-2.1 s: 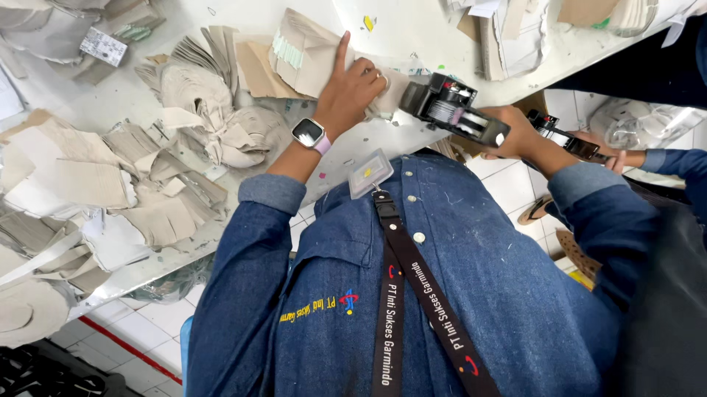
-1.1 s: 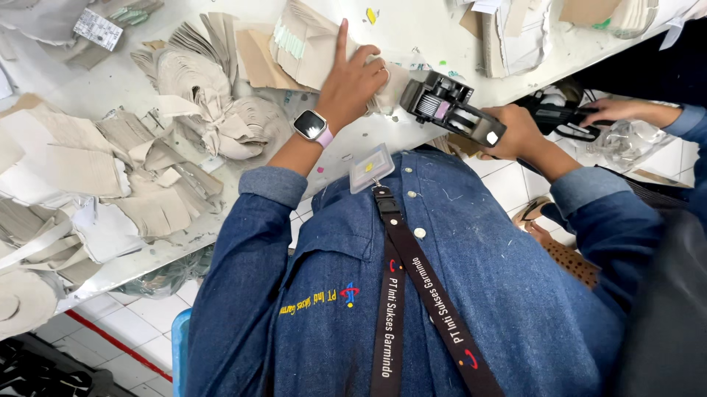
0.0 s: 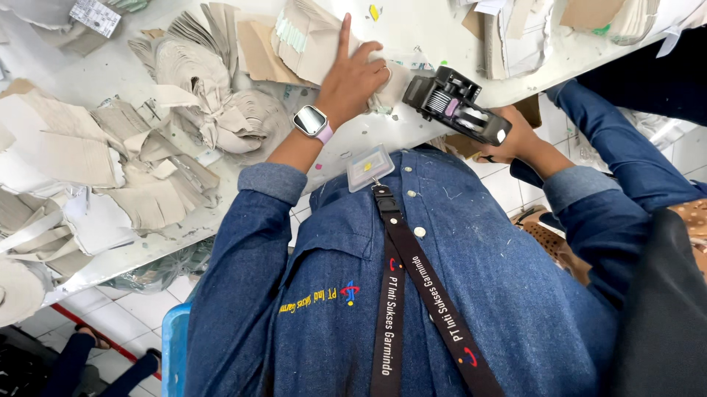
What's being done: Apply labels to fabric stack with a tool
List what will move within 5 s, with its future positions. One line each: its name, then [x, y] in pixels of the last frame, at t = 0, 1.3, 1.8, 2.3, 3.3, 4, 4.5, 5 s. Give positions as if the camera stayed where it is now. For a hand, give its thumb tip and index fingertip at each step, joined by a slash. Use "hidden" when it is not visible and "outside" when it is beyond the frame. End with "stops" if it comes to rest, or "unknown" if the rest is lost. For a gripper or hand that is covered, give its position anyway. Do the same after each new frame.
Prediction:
black handheld label gun: [453, 105] [437, 106] [449, 110] [451, 109] [453, 108] [453, 112] [452, 114] [447, 113]
left hand: [362, 74]/[375, 83] [376, 83]/[380, 80] [374, 87]/[378, 84] [371, 90]/[383, 82] [372, 86]/[383, 84] [375, 82]/[385, 85] [369, 85]/[380, 87] [371, 90]/[384, 83]
right hand: [473, 141]/[489, 137] [462, 145]/[471, 133] [474, 145]/[482, 137] [468, 147]/[474, 138] [475, 146]/[486, 140] [477, 150]/[486, 141] [474, 151]/[486, 143] [467, 150]/[470, 137]

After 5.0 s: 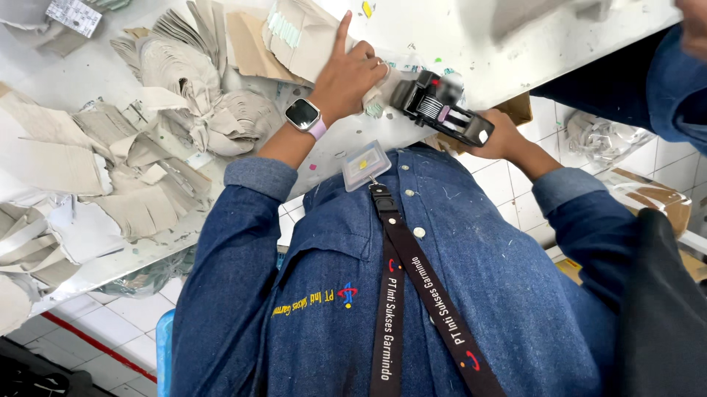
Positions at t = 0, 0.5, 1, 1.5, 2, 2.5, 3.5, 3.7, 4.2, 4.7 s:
black handheld label gun: [440, 108] [430, 107] [428, 106] [427, 108] [426, 111] [425, 111] [427, 114] [438, 120] [437, 123] [437, 128]
left hand: [363, 85]/[376, 78] [363, 80]/[377, 77] [365, 88]/[376, 77] [362, 84]/[375, 78] [363, 84]/[374, 78] [359, 90]/[372, 77] [360, 91]/[375, 76] [360, 82]/[367, 86] [359, 92]/[373, 87] [360, 85]/[362, 95]
right hand: [460, 146]/[462, 133] [451, 146]/[447, 126] [446, 144]/[456, 134] [449, 146]/[456, 133] [449, 147]/[454, 140] [443, 148]/[447, 133] [448, 148]/[457, 141] [461, 158]/[470, 150] [457, 160]/[461, 151] [459, 166]/[455, 145]

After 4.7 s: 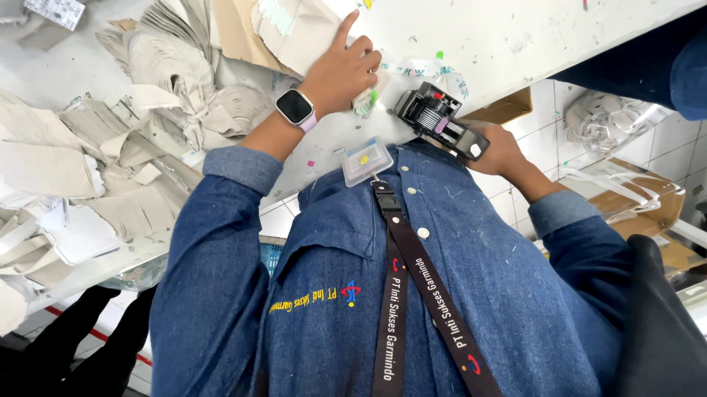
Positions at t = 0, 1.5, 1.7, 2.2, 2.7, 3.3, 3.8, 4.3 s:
black handheld label gun: [439, 119] [480, 47] [488, 21] [498, 31] stops
small beige fabric stack with labels: [298, 35] [291, 20] [297, 17] [275, 7] [278, 2] outside outside [313, 33]
left hand: [359, 73]/[361, 84] [236, 21]/[280, 10] [248, 34]/[285, 12] [306, 24]/outside outside [338, 15]/outside outside [313, 15]/[220, 13]
right hand: [459, 156]/[456, 134] [477, 91]/[482, 67] [471, 66]/[517, 28] [378, 47]/[378, 15] [296, 67]/outside [281, 14]/outside [364, 61]/outside [346, 93]/[362, 27]

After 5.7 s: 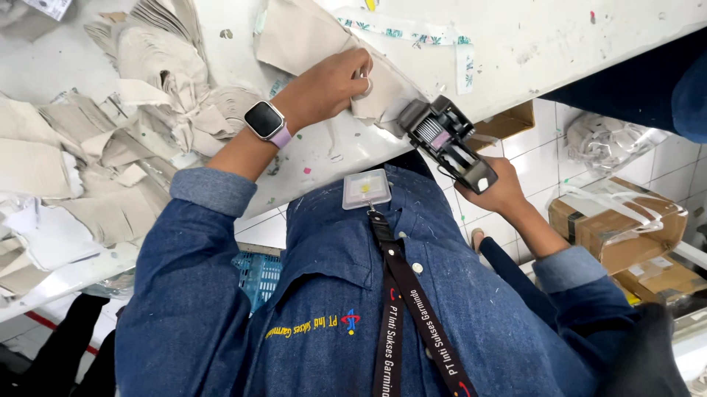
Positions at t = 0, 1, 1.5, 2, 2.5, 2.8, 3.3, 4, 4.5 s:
black handheld label gun: [444, 141] [434, 144] [422, 135] [436, 142] [432, 144] [431, 145] [446, 129] [465, 134] [454, 271]
small beige fabric stack with labels: [326, 55] [330, 60] [323, 57] [325, 51] [324, 51] [315, 47] [324, 46] [323, 33] [321, 83]
left hand: [346, 80]/[348, 90] [354, 82]/[356, 100] [351, 98]/[364, 96] [364, 112]/[377, 98] [360, 85]/[371, 91] [360, 82]/[368, 95] [386, 124]/[367, 98] [359, 125]/outside [416, 199]/[411, 86]
right hand: [458, 183]/[475, 182] [453, 191]/[467, 187] [438, 183]/[449, 177] [446, 187]/[460, 191] [448, 190]/[463, 189] [444, 189]/[460, 188] [453, 177]/[466, 183] [484, 184]/[479, 148] [478, 125]/[493, 12]

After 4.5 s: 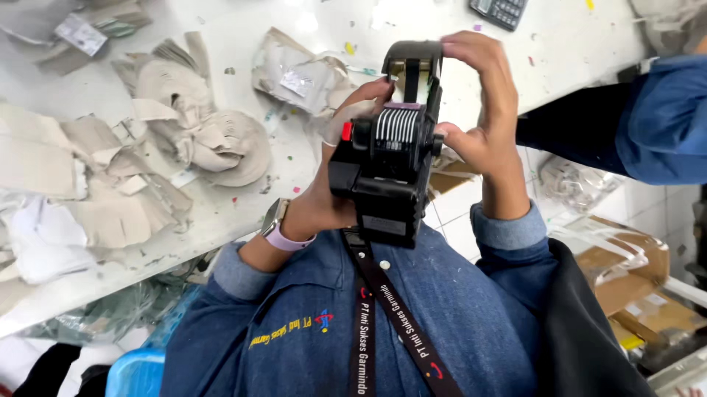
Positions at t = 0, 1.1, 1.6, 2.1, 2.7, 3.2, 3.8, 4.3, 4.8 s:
black handheld label gun: [392, 149] [416, 168] [411, 169] [405, 163] [395, 167] [430, 176] [489, 45] [478, 55] [478, 55]
small beige fabric stack with labels: [309, 83] [309, 83] [309, 83] [309, 83] [309, 83] [309, 83] [325, 79] [312, 63] [315, 53]
left hand: [392, 194]/[382, 101] [412, 189]/[396, 135] [410, 178]/[392, 131] [405, 182]/[385, 130] [407, 186]/[388, 132] [426, 224]/[430, 113] [365, 128]/[340, 100] [261, 113]/[226, 129] [380, 74]/[350, 38]
right hand: [439, 131]/[442, 51] [480, 152]/[472, 168] [475, 133]/[481, 174] [475, 148]/[456, 154] [462, 162]/[455, 142] [478, 178]/[443, 106] [481, 62]/[521, 51] [354, 109]/[338, 61] [406, 36]/[377, 20]

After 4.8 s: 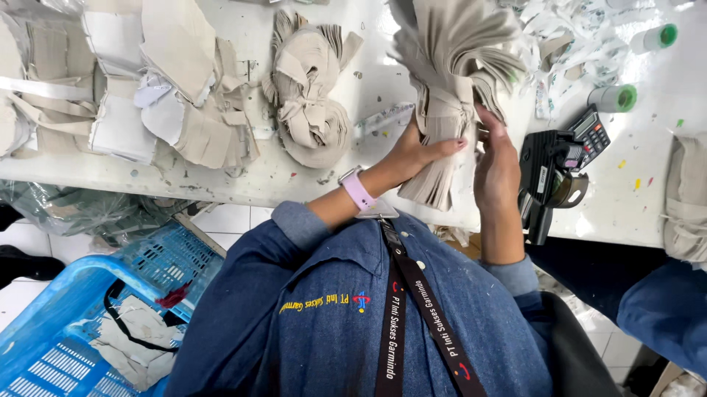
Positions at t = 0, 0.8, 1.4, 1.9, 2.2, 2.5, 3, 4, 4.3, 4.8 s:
small beige fabric stack with labels: [447, 105] [456, 154] [383, 102] [387, 120] [387, 104] stops
thick beige fabric bundle with green sticker: hidden [440, 7] [440, 7] outside [430, 58] [401, 127] [591, 131] hidden hidden [688, 120]
tied beige fabric bundle with white paper: [122, 83] [122, 83] [122, 83] [122, 83] [122, 83] [122, 83] [122, 83] [122, 80] [141, 103] [447, 177]
left hand: [464, 143]/[451, 102] [417, 147]/[405, 134] [386, 144]/[347, 140] [383, 158]/[364, 159] [383, 57]/[383, 49] [406, 141]/[373, 90] [560, 171]/[536, 105] [146, 82]/[116, 65] [195, 112]/[196, 83] [394, 196]/[409, 178]
right hand: [499, 127]/[480, 101] [467, 115]/[473, 99] [386, 67]/[406, 47] outside [477, 82]/[441, 78] [450, 163]/[486, 90] [654, 147]/[668, 126] [481, 107]/[503, 96] [378, 99]/[380, 72] [490, 134]/[461, 123]

